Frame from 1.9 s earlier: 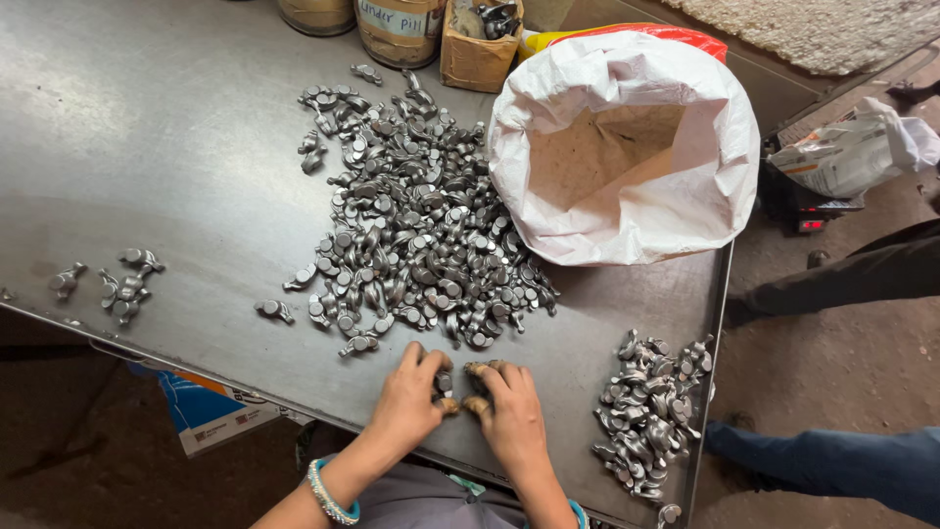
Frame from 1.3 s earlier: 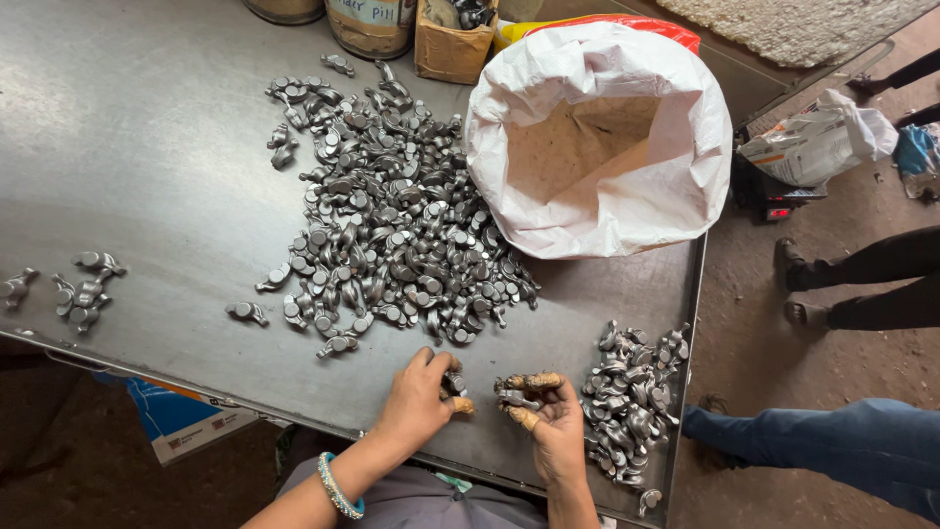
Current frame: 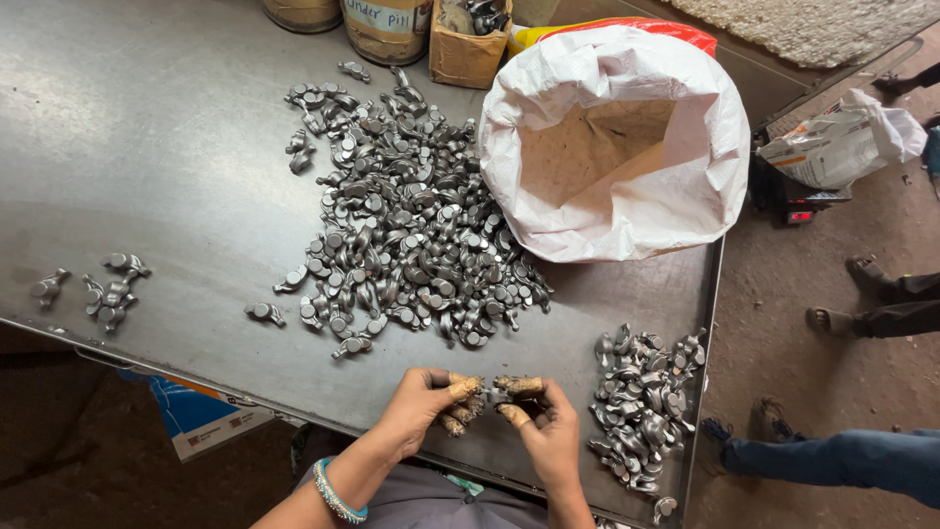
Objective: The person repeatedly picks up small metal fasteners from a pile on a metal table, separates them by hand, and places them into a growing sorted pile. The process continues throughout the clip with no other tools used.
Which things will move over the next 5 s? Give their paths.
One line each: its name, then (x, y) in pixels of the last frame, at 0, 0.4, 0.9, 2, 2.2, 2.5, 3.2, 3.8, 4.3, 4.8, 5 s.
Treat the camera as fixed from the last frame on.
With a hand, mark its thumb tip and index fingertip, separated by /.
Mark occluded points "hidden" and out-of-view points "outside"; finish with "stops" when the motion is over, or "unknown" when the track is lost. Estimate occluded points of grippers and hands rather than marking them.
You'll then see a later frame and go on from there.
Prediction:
small steel fastener: (493, 395) (498, 398) (584, 348) hidden hidden hidden hidden hidden hidden hidden hidden
small steel fastener: hidden hidden hidden (513, 378) (522, 394) (519, 404) (514, 403) (509, 404) (649, 400) hidden hidden
left hand: (468, 382)/(475, 387) (483, 386)/(485, 395) (481, 367)/(482, 298) (463, 400)/(472, 346) (487, 413)/(481, 362) (502, 414)/(501, 393) (501, 412)/(497, 388) (496, 412)/(493, 388) (469, 399)/(456, 335) (467, 395)/(458, 346) (469, 395)/(461, 346)
right hand: (506, 408)/(514, 386) (517, 414)/(519, 393) (569, 348)/(574, 329) (509, 392)/(520, 362) (533, 399)/(543, 379) (537, 412)/(548, 396) (531, 425)/(544, 405) (526, 422)/(539, 406) (633, 397)/(645, 382) (534, 401)/(552, 384) (538, 413)/(561, 396)

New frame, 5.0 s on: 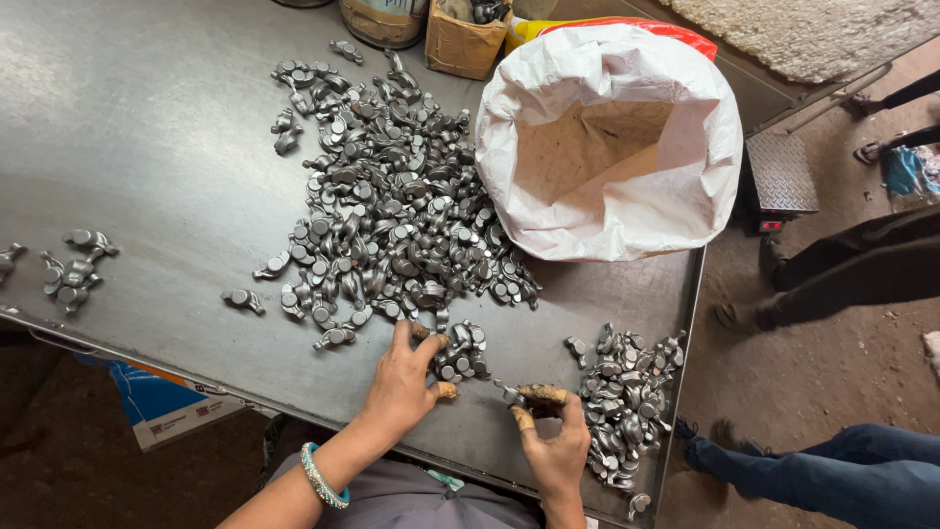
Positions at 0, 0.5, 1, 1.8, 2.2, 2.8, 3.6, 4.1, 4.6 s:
small steel fastener: (510, 394) (498, 407) (487, 401) (467, 405) (642, 392) hidden hidden hidden hidden
small steel fastener: hidden hidden hidden hidden hidden hidden (486, 395) (469, 439) (636, 407)
left hand: (450, 390)/(444, 340) (486, 394)/(488, 382) (493, 439)/(479, 380) (478, 414)/(457, 395) (440, 389)/(430, 329) (436, 389)/(435, 336) (466, 399)/(470, 359) (457, 387)/(459, 362) (457, 401)/(472, 338)
right hand: (517, 409)/(541, 393) (502, 420)/(525, 400) (503, 407)/(508, 384) (489, 417)/(493, 401) (638, 383)/(654, 384) (474, 391)/(484, 374) (498, 409)/(512, 390) (467, 450)/(491, 425) (613, 391)/(635, 389)

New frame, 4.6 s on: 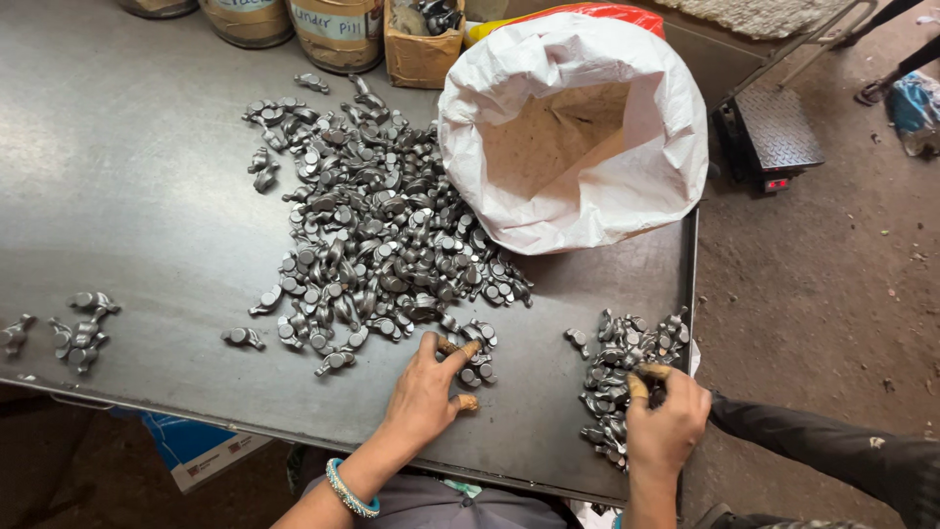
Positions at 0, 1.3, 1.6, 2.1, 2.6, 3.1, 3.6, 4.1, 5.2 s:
small steel fastener: hidden (526, 403) (514, 405) (508, 408) stops
left hand: (471, 406)/(477, 342) (488, 422)/(479, 380) (507, 429)/(487, 388) (497, 420)/(480, 387) (494, 421)/(481, 398) (486, 420)/(486, 403) (484, 414)/(492, 421) (488, 409)/(496, 415) (485, 405)/(489, 415)
right hand: (626, 376)/(648, 371) (540, 411)/(548, 373) (526, 418)/(543, 370) (519, 420)/(536, 373) (518, 419)/(532, 378) (510, 421)/(528, 383) (503, 428)/(523, 385) (517, 424)/(522, 387) (523, 418)/(525, 400)

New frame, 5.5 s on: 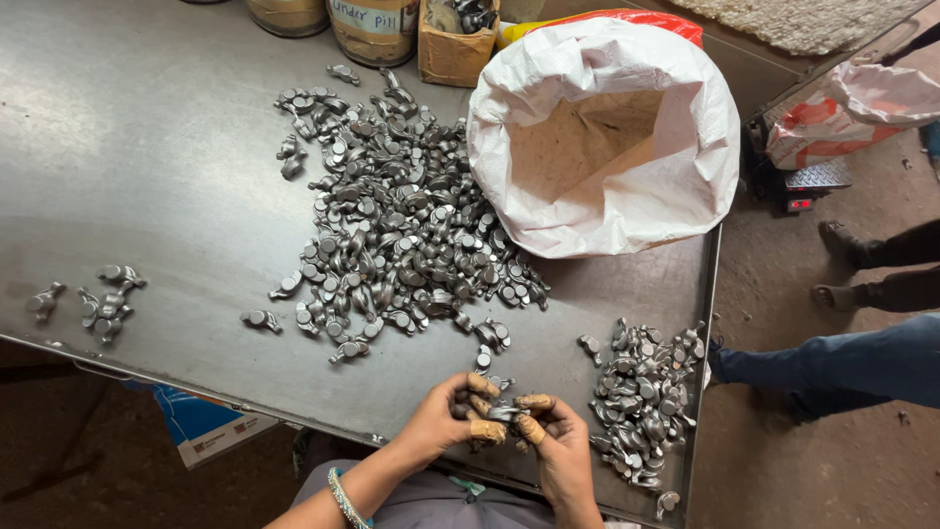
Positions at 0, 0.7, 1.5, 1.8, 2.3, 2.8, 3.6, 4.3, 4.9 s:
small steel fastener: (502, 413) (535, 398) hidden hidden hidden hidden hidden hidden hidden
small steel fastener: hidden (469, 383) (470, 380) (471, 379) (469, 362) hidden hidden hidden hidden
small steel fastener: hidden (497, 380) (509, 386) (538, 392) (545, 385) (532, 394) (531, 393) (549, 409) (572, 401)
left hand: (498, 429)/(495, 399) (465, 376)/(477, 380) (467, 374)/(474, 385) (465, 370)/(474, 380) (464, 352)/(477, 363) (495, 410)/(497, 415) (476, 411)/(479, 350) (492, 422)/(492, 363) (495, 422)/(492, 362)
right hand: (523, 419)/(524, 404) (542, 388)/(533, 383) (527, 390)/(533, 372) (552, 405)/(567, 382) (534, 397)/(544, 367) (577, 409)/(579, 397) (528, 416)/(537, 377) (568, 418)/(579, 383) (590, 413)/(602, 391)

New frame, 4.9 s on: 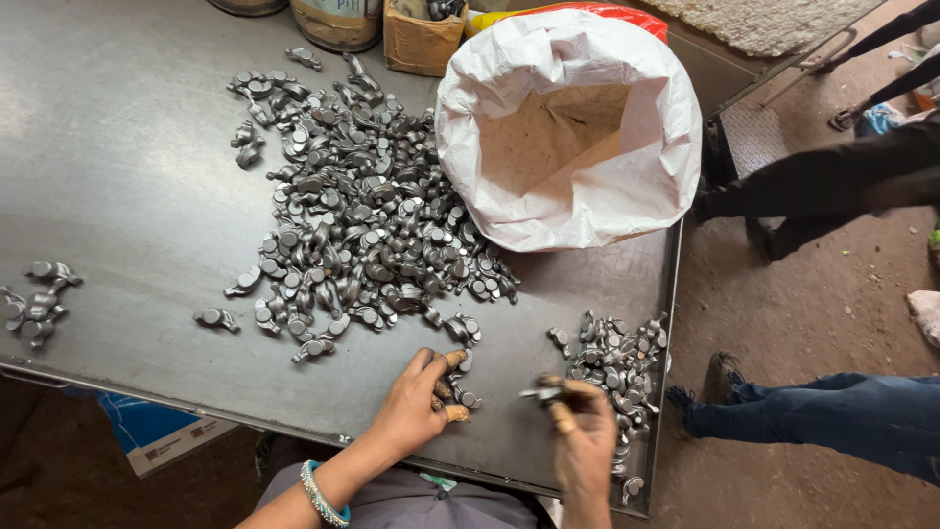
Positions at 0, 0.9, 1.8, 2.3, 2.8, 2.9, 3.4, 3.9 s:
small steel fastener: (468, 398) (511, 401) (609, 375) hidden hidden hidden hidden hidden
small steel fastener: hidden (458, 367) (458, 367) (486, 375) (515, 402) (514, 404) (551, 387) hidden
small steel fastener: hidden hidden hidden (466, 330) (465, 349) stops
small steel fastener: hidden hidden hidden (452, 347) (450, 367) stops
left hand: (467, 416)/(463, 357) (443, 390)/(446, 353) (441, 361)/(457, 315) (435, 352)/(459, 328) (441, 381)/(447, 360) (442, 383)/(446, 360) (423, 360)/(423, 323) (402, 337)/(415, 279)
right hand: (560, 403)/(570, 382) (521, 400)/(520, 373) (599, 385)/(609, 371) (482, 387)/(494, 366) (527, 417)/(525, 373) (526, 417)/(526, 371) (561, 403)/(565, 374) (496, 372)/(476, 339)

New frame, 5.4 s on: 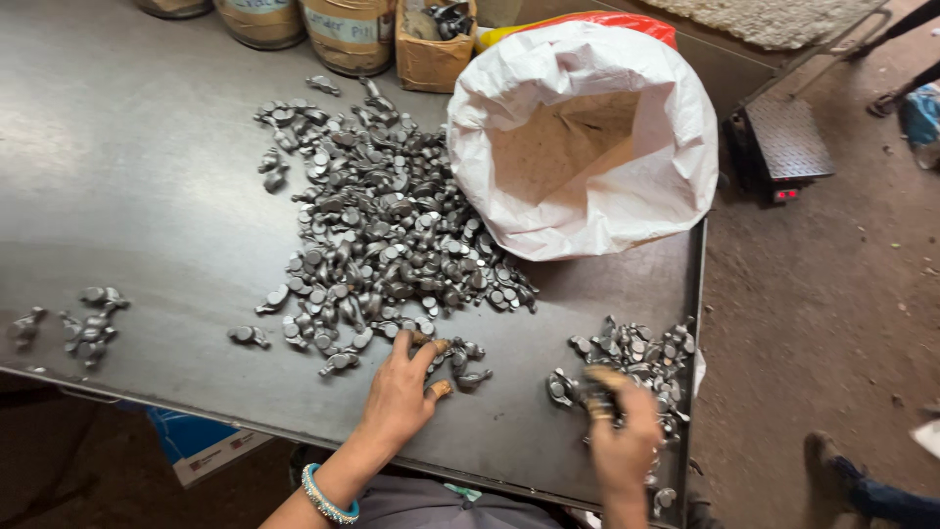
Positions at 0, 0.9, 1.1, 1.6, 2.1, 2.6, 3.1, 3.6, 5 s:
small steel fastener: (473, 378) (511, 394) (521, 405) (643, 374) hidden hidden hidden hidden hidden
small steel fastener: hidden (478, 352) (478, 352) (478, 352) (495, 354) (625, 386) hidden hidden hidden
small steel fastener: hidden hidden hidden hidden hidden hidden (486, 369) (502, 395) (621, 383)
left hand: (446, 389)/(442, 345) (449, 388)/(451, 334) (456, 391)/(460, 340) (456, 394)/(449, 339) (451, 395)/(446, 342) (465, 396)/(466, 358) (452, 395)/(455, 349) (482, 402)/(484, 379) (443, 364)/(441, 335)
right hand: (599, 398)/(605, 379) (517, 408)/(531, 375) (523, 420)/(538, 386) (635, 368)/(643, 359) (488, 368)/(503, 340) (623, 398)/(639, 384) (483, 383)/(486, 355) (526, 400)/(522, 381) (625, 397)/(630, 382)

